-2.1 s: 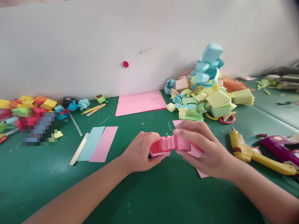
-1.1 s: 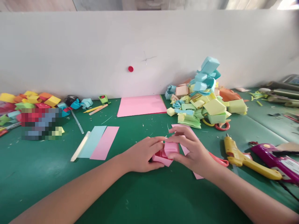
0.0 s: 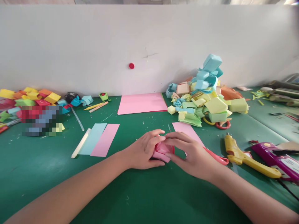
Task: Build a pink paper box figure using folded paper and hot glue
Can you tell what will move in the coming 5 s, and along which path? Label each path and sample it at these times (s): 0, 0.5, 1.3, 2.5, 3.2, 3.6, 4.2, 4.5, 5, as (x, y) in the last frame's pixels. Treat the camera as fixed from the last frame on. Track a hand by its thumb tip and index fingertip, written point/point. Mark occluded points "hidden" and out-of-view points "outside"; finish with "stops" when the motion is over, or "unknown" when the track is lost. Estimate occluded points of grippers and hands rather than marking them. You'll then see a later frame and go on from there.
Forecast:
pink folded paper box: (163, 151) (162, 150) (163, 147) (167, 134) (168, 138) (170, 137) (170, 138) (169, 139) (170, 142)
left hand: (164, 165)/(167, 139) (165, 162)/(166, 142) (162, 156)/(164, 140) (168, 147)/(158, 132) (160, 144)/(159, 133) (158, 150)/(157, 136) (160, 148)/(158, 135) (160, 148)/(158, 136) (162, 153)/(161, 140)
right hand: (168, 154)/(163, 148) (171, 155)/(157, 148) (179, 150)/(168, 138) (169, 143)/(168, 126) (171, 148)/(169, 127) (175, 145)/(174, 124) (174, 147)/(172, 126) (173, 150)/(171, 128) (172, 153)/(168, 130)

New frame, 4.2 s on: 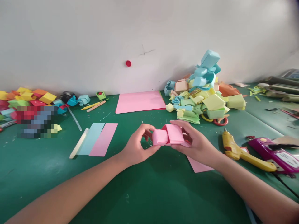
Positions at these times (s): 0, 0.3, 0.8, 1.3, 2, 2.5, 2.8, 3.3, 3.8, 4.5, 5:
pink folded paper box: (168, 136) (168, 137) (169, 140) (168, 142) (163, 144) (164, 147) (164, 150) (164, 149) (163, 148) (161, 154) (160, 155)
left hand: (158, 146)/(156, 134) (159, 146)/(157, 135) (161, 151)/(160, 139) (164, 148)/(162, 136) (161, 148)/(161, 137) (162, 155)/(160, 138) (164, 161)/(162, 143) (165, 157)/(161, 144) (162, 152)/(161, 141) (165, 170)/(161, 161) (162, 168)/(166, 151)
right hand: (173, 145)/(170, 124) (172, 147)/(169, 126) (171, 151)/(166, 128) (170, 153)/(164, 131) (167, 155)/(162, 135) (169, 159)/(164, 133) (169, 161)/(163, 137) (169, 159)/(163, 136) (167, 158)/(163, 137) (164, 165)/(160, 142) (165, 164)/(160, 142)

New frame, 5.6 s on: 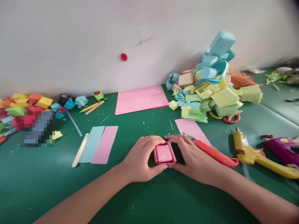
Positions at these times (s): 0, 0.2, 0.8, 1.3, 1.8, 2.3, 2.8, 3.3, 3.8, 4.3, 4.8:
pink folded paper box: (164, 154) (160, 148) (160, 148) (160, 148) (134, 137) stops
wide pink paper strip: (192, 132) (192, 132) (192, 132) (192, 132) (192, 132) (199, 148) (206, 155) (200, 160) (165, 152) (165, 148) (167, 152)
orange utility knife: (211, 152) (211, 152) (211, 152) (197, 143) (209, 145) (237, 143) (223, 136) (225, 140) (192, 136) (199, 136) (199, 136)
left hand: (164, 166)/(165, 144) (150, 163)/(148, 144) (140, 151)/(145, 146) (153, 158)/(144, 130) (129, 151)/(120, 132) (209, 184)/(200, 160) (194, 189)/(193, 175) (190, 176)/(188, 182) (161, 169)/(169, 168) (150, 164)/(160, 160) (161, 164)/(168, 164)
right hand: (171, 163)/(167, 145) (169, 158)/(165, 139) (168, 153)/(160, 137) (193, 150)/(182, 127) (215, 152)/(206, 133) (245, 151)/(243, 135) (220, 139)/(216, 129) (223, 145)/(218, 135) (194, 140)/(186, 131) (178, 153)/(161, 146) (168, 157)/(158, 150)

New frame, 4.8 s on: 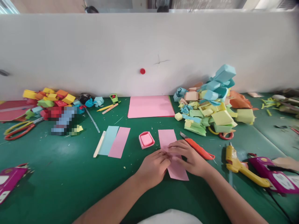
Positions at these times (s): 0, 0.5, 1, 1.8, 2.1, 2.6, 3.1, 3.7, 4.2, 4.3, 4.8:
wide pink paper strip: (171, 154) (180, 168) (182, 171) (183, 174) (182, 170) (180, 168) (181, 169) (182, 169) (180, 168) (180, 167) (172, 155)
left hand: (167, 162)/(172, 163) (178, 175)/(175, 180) (178, 179)/(176, 184) (177, 180)/(176, 186) (177, 180)/(178, 185) (175, 178)/(177, 183) (173, 178)/(179, 181) (162, 161)/(172, 166) (182, 204)/(186, 175) (182, 199)/(185, 175) (169, 166)/(173, 151)
right hand: (173, 157)/(165, 151) (169, 160)/(162, 161) (172, 155)/(170, 160) (171, 157)/(169, 162) (177, 148)/(174, 151) (188, 135)/(187, 138) (198, 131)/(196, 133) (206, 130)/(202, 131) (207, 130)/(207, 134) (204, 131)/(204, 131) (185, 163)/(177, 152)

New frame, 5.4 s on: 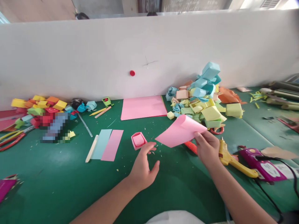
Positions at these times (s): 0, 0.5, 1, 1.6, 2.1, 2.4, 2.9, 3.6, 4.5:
wide pink paper strip: (180, 131) (168, 149) (166, 157) (166, 155) (170, 153) (171, 146) (172, 163) (192, 169) (190, 134)
left hand: (156, 161)/(154, 145) (157, 161)/(155, 147) (159, 167)/(168, 157) (157, 164)/(166, 155) (156, 159)/(162, 158) (156, 159)/(160, 158) (157, 166)/(165, 151) (159, 161)/(164, 150) (149, 167)/(149, 157)
right hand: (195, 134)/(191, 133) (180, 149)/(177, 149) (178, 154)/(172, 155) (180, 154)/(173, 156) (181, 152)/(178, 154) (183, 150)/(186, 156) (185, 165)/(184, 167) (211, 167)/(207, 168) (203, 134)/(201, 139)

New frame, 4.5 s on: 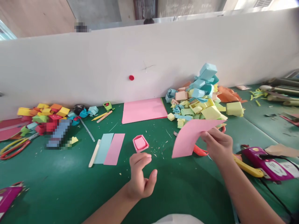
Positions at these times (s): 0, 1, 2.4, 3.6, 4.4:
wide pink paper strip: (191, 135) (168, 156) (169, 161) stops
left hand: (151, 170)/(151, 160) (166, 173)/(167, 159) (168, 174)/(170, 172) (169, 173)/(169, 172) (168, 178)/(170, 172)
right hand: (203, 135)/(202, 139) (180, 165)/(184, 169) (177, 158)/(186, 159) stops

